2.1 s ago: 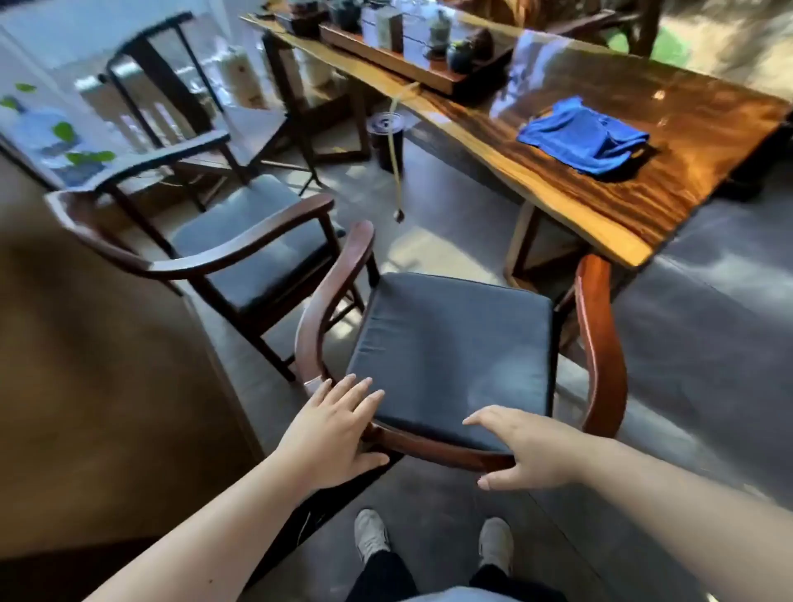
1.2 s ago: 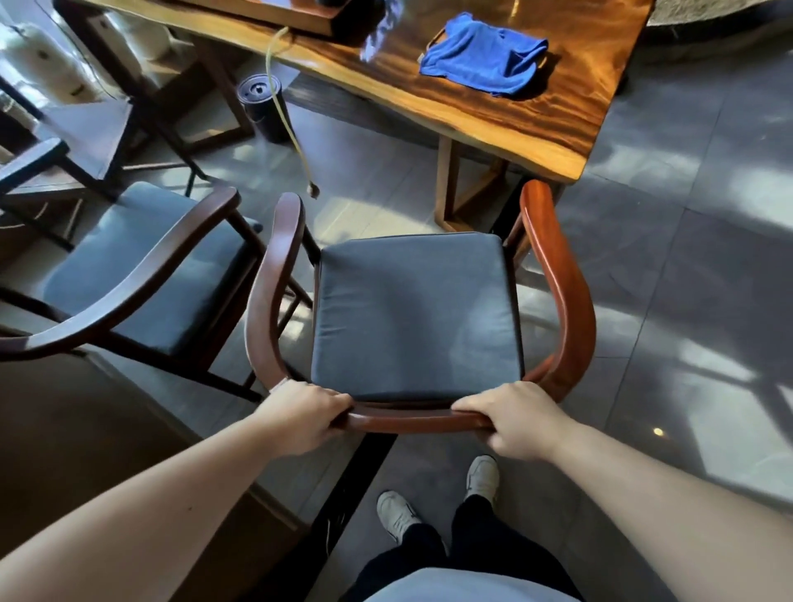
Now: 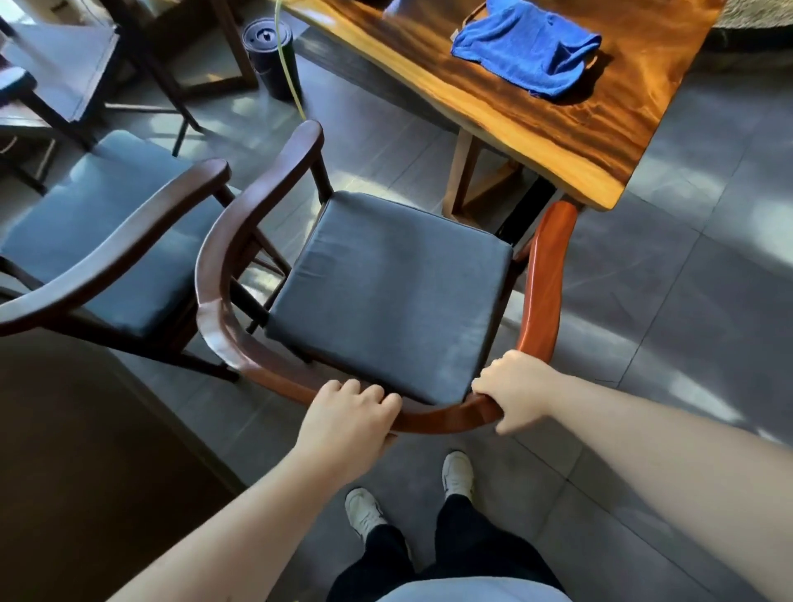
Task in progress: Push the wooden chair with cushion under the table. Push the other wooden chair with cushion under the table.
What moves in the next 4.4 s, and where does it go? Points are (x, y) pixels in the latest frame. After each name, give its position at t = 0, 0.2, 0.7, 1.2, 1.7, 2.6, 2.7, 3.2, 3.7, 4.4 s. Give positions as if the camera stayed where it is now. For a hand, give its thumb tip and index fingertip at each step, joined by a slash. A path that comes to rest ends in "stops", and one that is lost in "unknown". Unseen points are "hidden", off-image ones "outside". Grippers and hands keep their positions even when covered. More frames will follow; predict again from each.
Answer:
wooden armchair with blue cushion: (390, 298) (395, 295) (410, 291) (381, 287) (375, 254) (385, 245) (386, 245) (399, 244) (381, 223) (381, 223)
left hand: (393, 439)/(381, 417) (377, 444)/(366, 434) (385, 432)/(376, 398) (266, 373)/(273, 359) (232, 289)/(249, 278) (314, 316)/(313, 306) (314, 320)/(309, 309) (353, 326)/(341, 309) (209, 290)/(196, 242) outside
right hand: (496, 431)/(487, 399) (498, 427)/(483, 395) (501, 421)/(486, 384) (360, 417)/(338, 385) (307, 338)/(297, 316) (417, 360)/(419, 338) (422, 361)/(421, 340) (452, 354)/(447, 334) (275, 277)/(263, 224) (97, 267)/(69, 233)

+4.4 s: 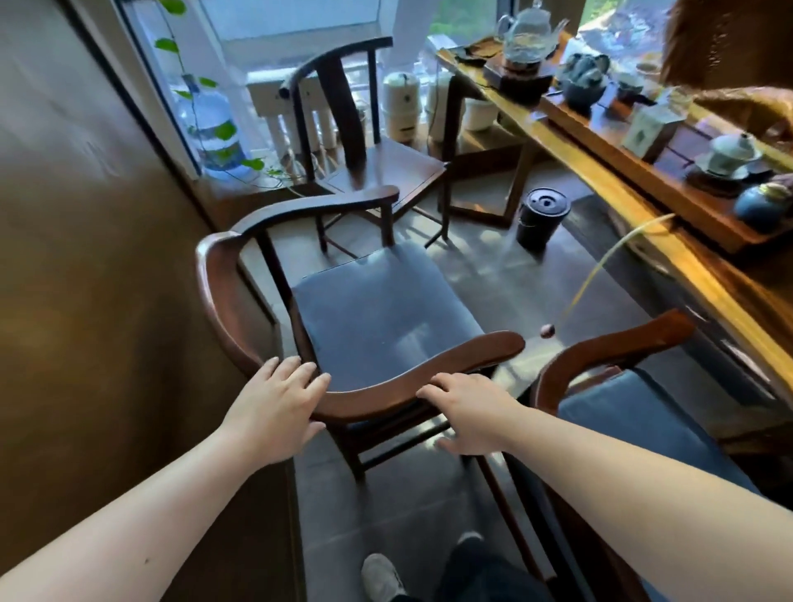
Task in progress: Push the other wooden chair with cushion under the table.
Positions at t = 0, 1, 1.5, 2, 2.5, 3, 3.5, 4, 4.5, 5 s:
wooden armchair with blue cushion: (382, 317) (397, 315) (412, 310) (406, 300) (401, 306) (410, 294) (439, 280) (440, 269) (428, 251) (433, 241)
left hand: (318, 436)/(318, 383) (350, 423)/(349, 405) (414, 376)/(402, 359) (290, 325)/(284, 306) (276, 300)/(266, 301) (284, 274)/(279, 267) (326, 243)/(326, 241) (331, 264)/(338, 247) (318, 254)/(329, 250) (324, 237)/(330, 227)
right hand: (430, 441)/(418, 388) (446, 397)/(430, 376) (490, 396)/(474, 377) (354, 390)/(360, 374) (304, 327)/(306, 379) (310, 307)/(320, 355) (346, 282)/(346, 322) (368, 303)/(376, 316) (342, 292)/(365, 291) (348, 314)/(365, 302)

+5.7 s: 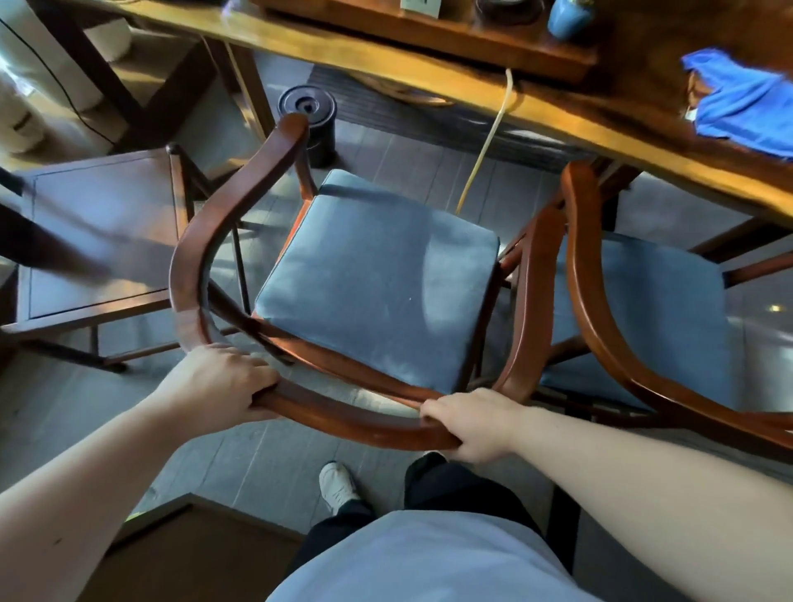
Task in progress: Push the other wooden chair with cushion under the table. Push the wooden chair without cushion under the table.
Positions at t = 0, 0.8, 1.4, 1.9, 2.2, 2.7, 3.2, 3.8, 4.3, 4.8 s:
wooden armchair with blue cushion: (378, 283) (403, 239) (381, 204) (411, 198) (403, 204) (384, 211) (409, 237) stops
left hand: (277, 416)/(258, 390) (319, 353)/(301, 347) (284, 300)/(281, 279) (333, 291)/(328, 270) (306, 299)/(301, 279) (314, 313)/(317, 278) (271, 303)/(270, 245) (58, 314)/(24, 264) outside outside
right hand: (446, 450)/(429, 422) (467, 399)/(444, 373) (424, 345)/(416, 321) (477, 331)/(459, 308) (448, 337)/(433, 312) (441, 346)/(436, 306) (329, 287)/(323, 233) (178, 266)/(151, 214) outside outside

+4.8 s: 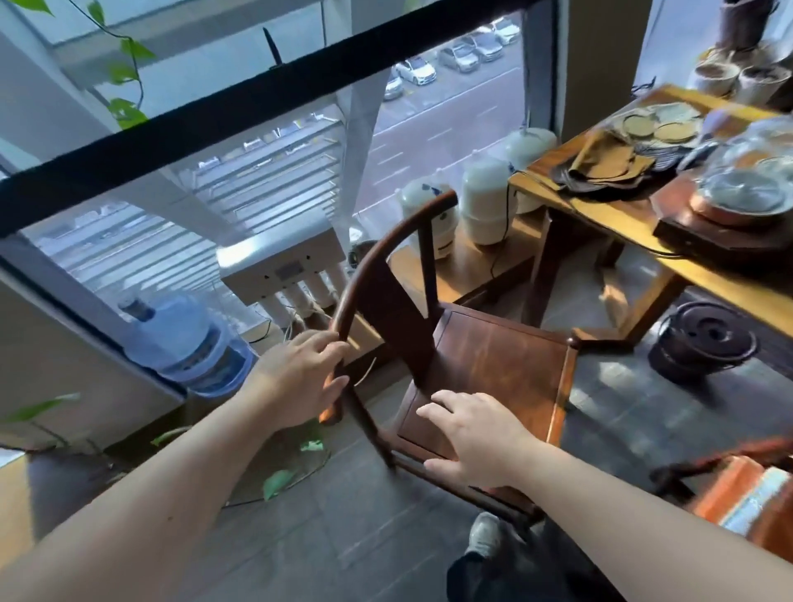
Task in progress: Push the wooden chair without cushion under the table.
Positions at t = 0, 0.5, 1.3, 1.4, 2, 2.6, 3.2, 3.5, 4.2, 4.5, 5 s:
wooden chair without cushion: (489, 391) (488, 379) (482, 395) (482, 396) (507, 417) (523, 421) (526, 429) (517, 420) (546, 418) (551, 415) (558, 411)
left hand: (343, 381)/(345, 347) (321, 323)/(344, 311) (372, 270)/(385, 275) (371, 271)/(381, 277) (381, 329)/(388, 332) (387, 350)/(410, 349) (392, 340)/(397, 338) (384, 349)/(385, 347) (433, 396)/(432, 393) (441, 393)/(447, 395) (449, 386)/(454, 386)
right hand: (422, 458)/(417, 404) (358, 389)/(367, 359) (321, 340)/(330, 348) (326, 346)/(329, 354) (366, 436)/(374, 435) (400, 491)/(412, 486) (404, 463)/(418, 459) (417, 481)/(424, 474) (529, 540)/(532, 528) (542, 537)/(545, 529) (554, 533)/(561, 517)

